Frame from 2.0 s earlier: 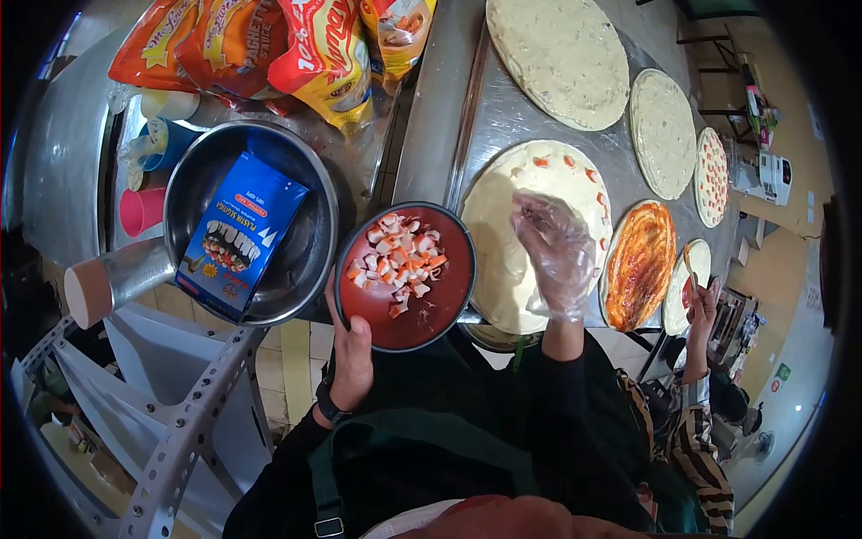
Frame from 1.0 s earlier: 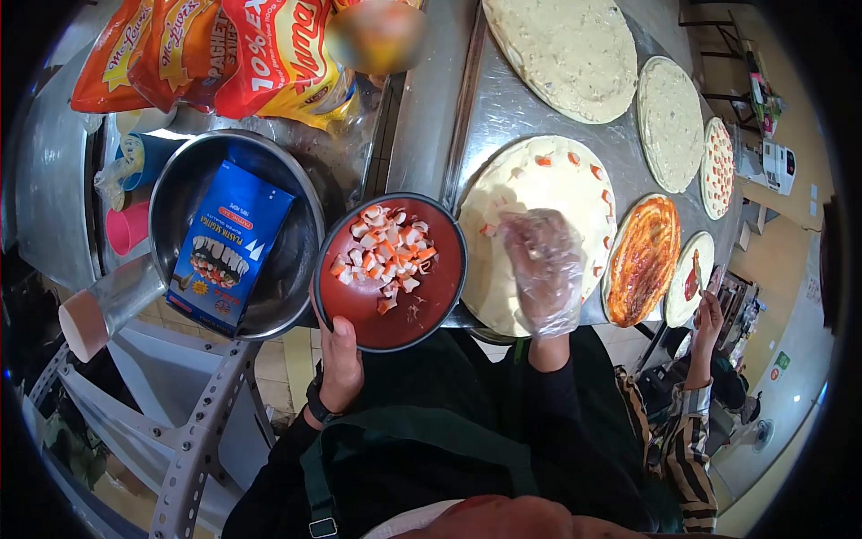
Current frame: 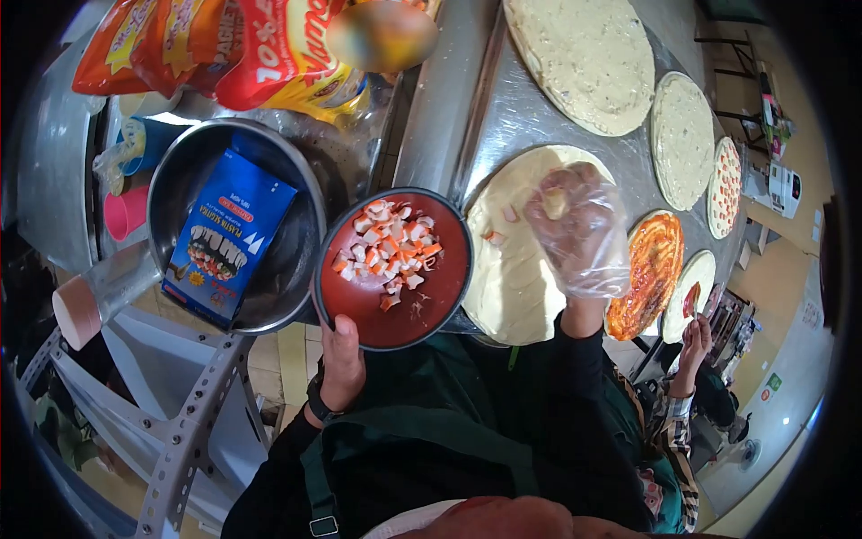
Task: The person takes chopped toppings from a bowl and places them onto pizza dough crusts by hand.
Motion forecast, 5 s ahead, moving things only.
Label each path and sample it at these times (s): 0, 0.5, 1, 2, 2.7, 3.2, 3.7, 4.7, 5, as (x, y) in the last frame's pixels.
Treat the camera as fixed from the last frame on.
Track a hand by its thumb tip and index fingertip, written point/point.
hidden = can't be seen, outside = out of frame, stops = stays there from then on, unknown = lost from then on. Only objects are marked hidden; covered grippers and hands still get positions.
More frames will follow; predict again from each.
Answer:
red bowl with black rim: (393, 268) (419, 286) (434, 317) (419, 295) (431, 312) (406, 296) (383, 289) (423, 318) (396, 315)
crab stick piece: hidden hidden hidden hidden hidden (503, 308) (484, 278) (487, 284) (487, 286)
left hand: (337, 320)/(334, 271) (367, 339)/(353, 268) (398, 373)/(356, 285) (369, 348)/(350, 285) (399, 378)/(359, 284) (361, 359)/(335, 293) (330, 351)/(330, 299) (398, 384)/(357, 303) (356, 378)/(340, 316)
right hand: (544, 196)/(552, 189) (467, 306)/(455, 286) (465, 362)/(448, 336) (548, 207)/(539, 190) (454, 311)/(442, 279) (502, 329)/(511, 309) (497, 298)/(494, 283) (403, 322)/(388, 314) (423, 354)/(419, 348)

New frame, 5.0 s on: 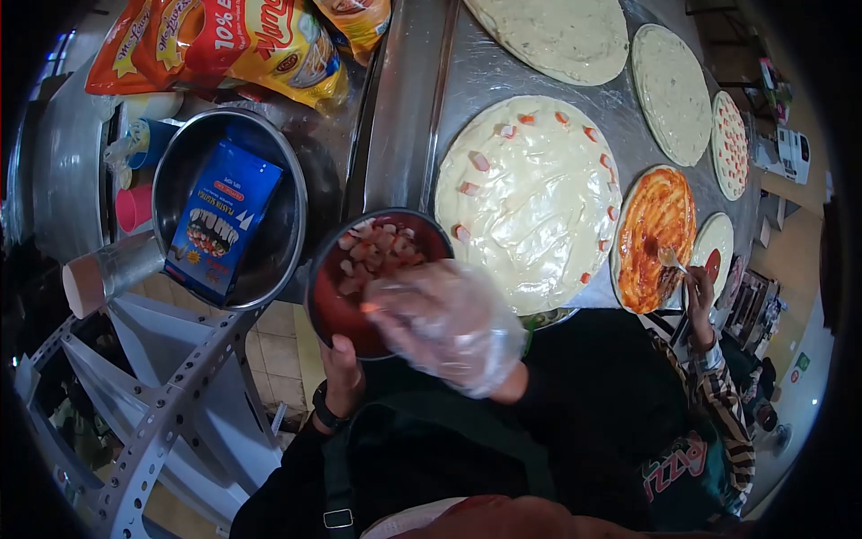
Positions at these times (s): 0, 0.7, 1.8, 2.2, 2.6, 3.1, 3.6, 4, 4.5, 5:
red bowl with black rim: (379, 280) (371, 266) (398, 276) (392, 259) (421, 270) (422, 277) (402, 279) (389, 281) (369, 272) (420, 284)
crab stick piece: (369, 307) (468, 263) hidden hidden hidden hidden hidden hidden (472, 262) hidden
crab stick piece: hidden hidden hidden hidden hidden hidden hidden (475, 305) (491, 288) hidden
left hand: (333, 342)/(328, 288) (322, 322)/(313, 276) (360, 337)/(333, 274) (329, 307)/(350, 263) (388, 333)/(352, 264) (392, 338)/(352, 266) unknown
right hand: (393, 305)/(383, 294) (471, 284)/(478, 266) (390, 279)/(381, 263) (479, 285)/(478, 266) (469, 281)/(468, 254) (457, 289)/(449, 262) (417, 286)/(420, 255) (466, 322)/(490, 302) (500, 287)/(513, 286) (461, 319)/(458, 296)

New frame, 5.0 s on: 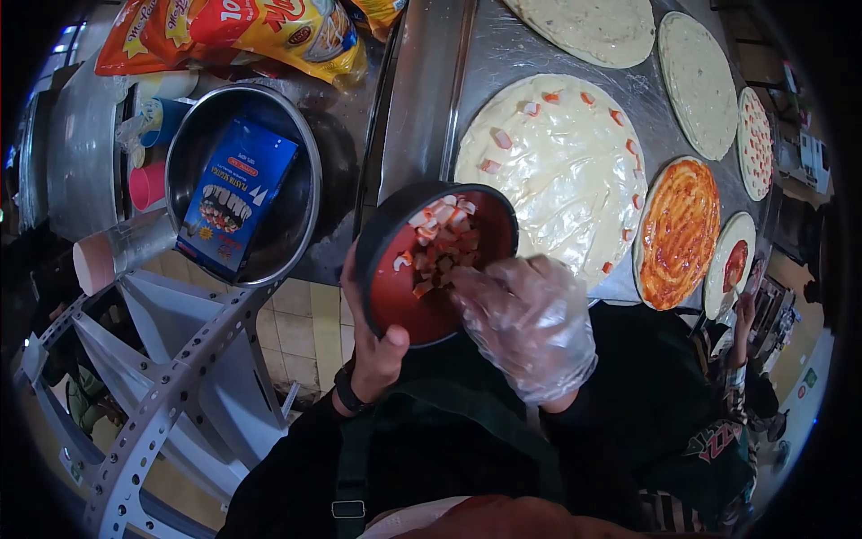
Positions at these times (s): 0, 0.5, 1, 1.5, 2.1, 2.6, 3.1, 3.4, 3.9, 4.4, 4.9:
red bowl with black rim: (435, 264) (445, 273) (473, 275) (495, 276) (521, 277) (440, 231) (456, 237) (499, 265) (512, 279) (473, 251) (494, 256)
left hand: (395, 332)/(360, 255) (424, 344)/(368, 247) (447, 339)/(394, 244) (470, 335)/(421, 249) (508, 340)/(444, 236) (378, 296)/(381, 234) (397, 304)/(396, 237) (471, 330)/(413, 245) (491, 342)/(433, 247) (415, 314)/(412, 253) (447, 311)/(419, 248)
right hand: (476, 302)/(474, 277) (454, 276)/(449, 245) (497, 298)/(499, 275) (533, 299)/(537, 270) (512, 295)/(514, 276) (566, 302)/(579, 295) (563, 296)/(570, 282) (552, 293)/(560, 262) (548, 311)/(559, 281) (587, 304)/(602, 299) (585, 310)/(600, 300)

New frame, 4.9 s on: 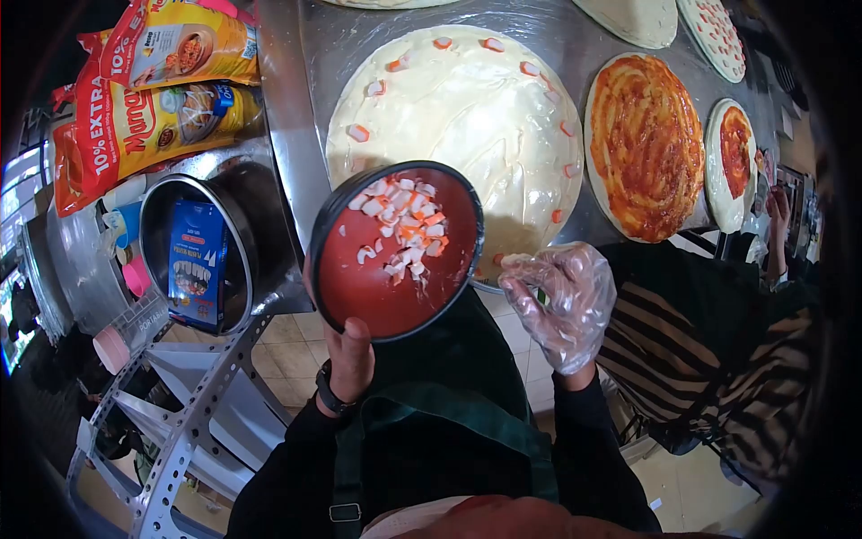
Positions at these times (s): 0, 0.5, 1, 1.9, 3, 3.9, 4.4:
red bowl with black rim: (396, 251) (431, 260) (439, 262) (340, 242) (358, 240) (326, 259) (330, 264)
left hand: (339, 323)/(331, 264) (414, 338)/(350, 245) (399, 332)/(364, 257) (285, 321)/(292, 258) (296, 324)/(303, 257) (298, 350)/(275, 251) (297, 336)/(285, 270)
right hand: (510, 281)/(518, 266) (477, 260)/(472, 234) (496, 277)/(511, 265) (556, 252)/(563, 244) (478, 251)/(474, 228) (347, 277)/(331, 241) (317, 282)/(299, 256)

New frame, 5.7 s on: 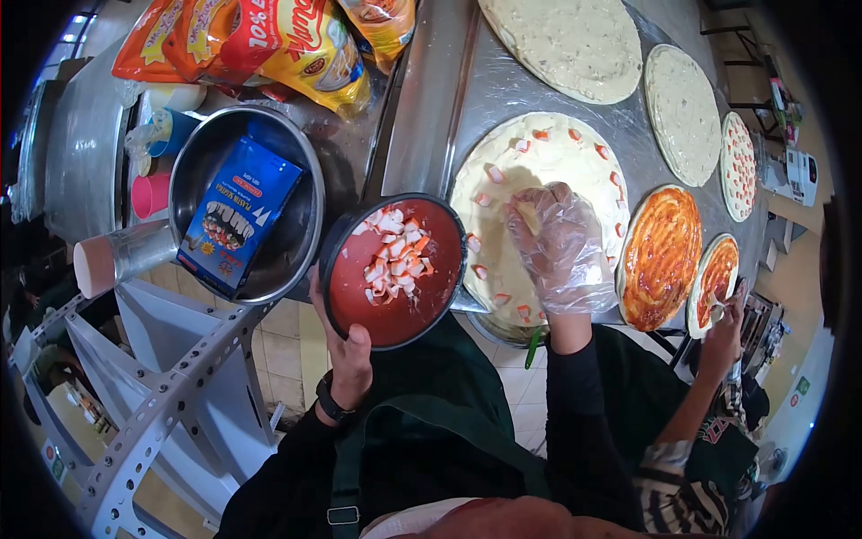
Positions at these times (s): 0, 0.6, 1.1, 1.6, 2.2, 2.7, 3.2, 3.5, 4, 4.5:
red bowl with black rim: (393, 271) (430, 282) (435, 281) (439, 274) (445, 267) (429, 260) (413, 256) (408, 258) (416, 253) (429, 260)
left hand: (351, 330)/(329, 276) (406, 346)/(357, 257) (409, 336)/(366, 256) (411, 329)/(368, 250) (414, 317)/(372, 245) (383, 305)/(357, 255) (367, 303)/(346, 256) (360, 304)/(339, 260) (372, 303)/(345, 250) unknown
right hand: (520, 210)/(529, 201) (426, 266)/(425, 243) (427, 271)/(435, 241) (429, 265)/(438, 234) (443, 254)/(439, 218) (558, 190)/(562, 182) (562, 157)/(563, 143) (554, 135)/(555, 127) (523, 203)/(521, 188) (468, 258)/(466, 224)

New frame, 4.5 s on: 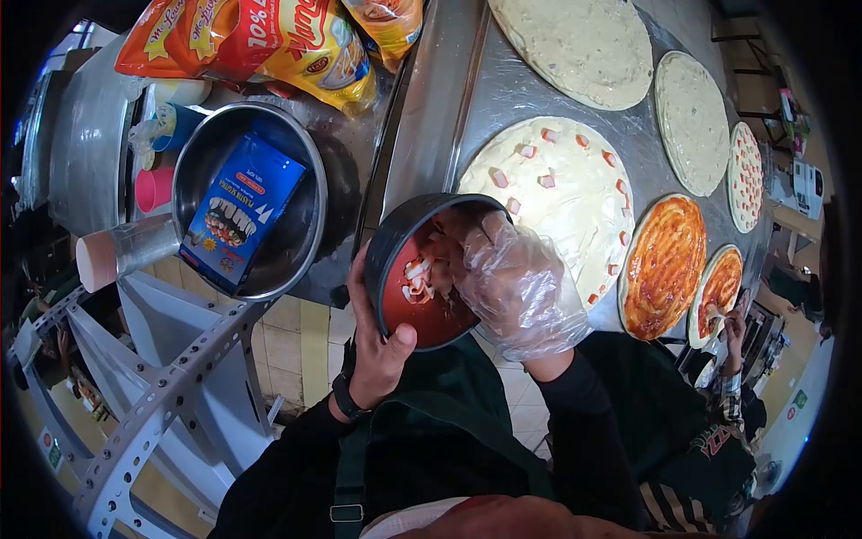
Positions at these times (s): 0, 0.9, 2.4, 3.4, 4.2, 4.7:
red bowl with black rim: (430, 265) (455, 281) (386, 278) (427, 272) (439, 274) (429, 271)
right hand: (470, 264)/(468, 230) (439, 250)/(456, 232) (524, 217)/(529, 209) (466, 275)/(458, 262) (463, 300)/(463, 273) (519, 273)/(527, 249)

